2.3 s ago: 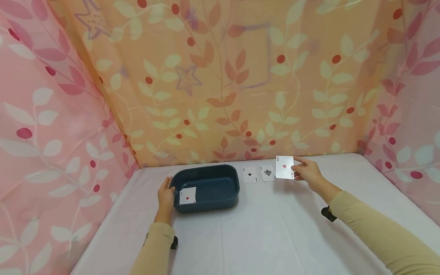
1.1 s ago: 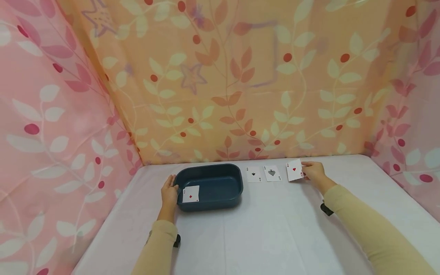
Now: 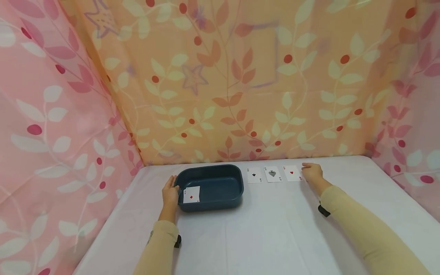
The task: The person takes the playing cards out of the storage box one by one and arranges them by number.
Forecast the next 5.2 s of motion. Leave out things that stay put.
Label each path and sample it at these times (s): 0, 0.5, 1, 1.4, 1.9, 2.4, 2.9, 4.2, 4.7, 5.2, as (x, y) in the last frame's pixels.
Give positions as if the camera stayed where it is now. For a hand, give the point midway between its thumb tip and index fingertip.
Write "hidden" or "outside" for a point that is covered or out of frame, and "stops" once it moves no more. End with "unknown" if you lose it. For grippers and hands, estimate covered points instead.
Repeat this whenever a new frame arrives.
right hand: (305, 169) (298, 171) (285, 171) (275, 172) (262, 173) (250, 174) (236, 176) (196, 193) (196, 195) unknown

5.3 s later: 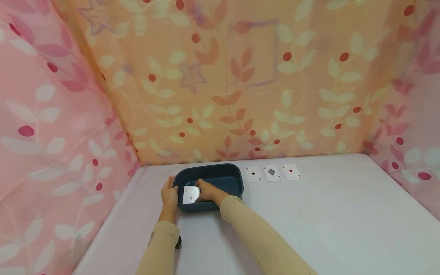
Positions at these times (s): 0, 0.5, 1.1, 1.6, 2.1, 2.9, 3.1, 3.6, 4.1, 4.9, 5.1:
ace of diamonds playing card: (191, 196) (190, 192) (208, 184) (222, 180) (231, 176) (243, 174) (246, 174) (256, 173) (263, 172) (279, 174) (284, 174)
right hand: (193, 196) (193, 186) (212, 176) (226, 172) (236, 169) (249, 166) (252, 166) (261, 166) (269, 165) (286, 166) (290, 166)

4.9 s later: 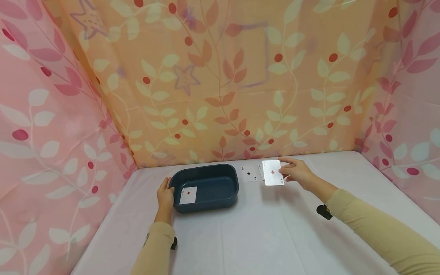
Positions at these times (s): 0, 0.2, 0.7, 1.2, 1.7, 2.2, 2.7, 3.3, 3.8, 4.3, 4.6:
ace of diamonds playing card: (273, 173) (278, 173) (290, 170) (293, 170) (294, 169) (298, 169) (304, 170) (307, 169) (307, 168) (303, 169) (301, 169)
right hand: (279, 165) (284, 165) (296, 163) (300, 162) (302, 162) (306, 163) (312, 164) (316, 165) (316, 166) unknown

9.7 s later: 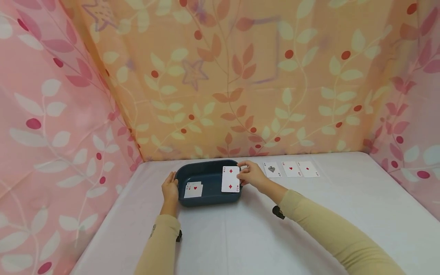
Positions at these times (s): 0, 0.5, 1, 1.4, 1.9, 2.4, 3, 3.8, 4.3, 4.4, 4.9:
two of diamonds playing card: (231, 179) (240, 180) (251, 181) (256, 181) (260, 184) (258, 189) (257, 193) stops
right hand: (236, 171) (245, 172) (256, 174) (261, 175) (264, 179) (263, 182) (268, 182) (230, 172) (203, 185) (200, 188) (199, 192)

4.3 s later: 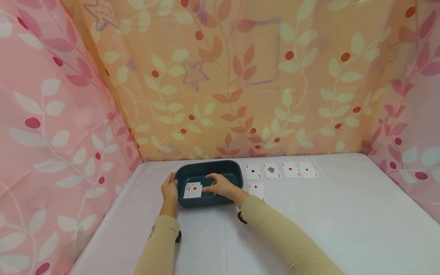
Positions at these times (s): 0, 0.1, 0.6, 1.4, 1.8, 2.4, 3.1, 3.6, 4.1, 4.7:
two of hearts playing card: (193, 191) (193, 191) (194, 191) (195, 187) (206, 180) (224, 179) (238, 179) (246, 180) (256, 181) (265, 183)
right hand: (203, 185) (200, 188) (198, 192) (198, 183) (211, 173) (229, 170) (243, 170) (252, 172) (262, 172) (272, 174)

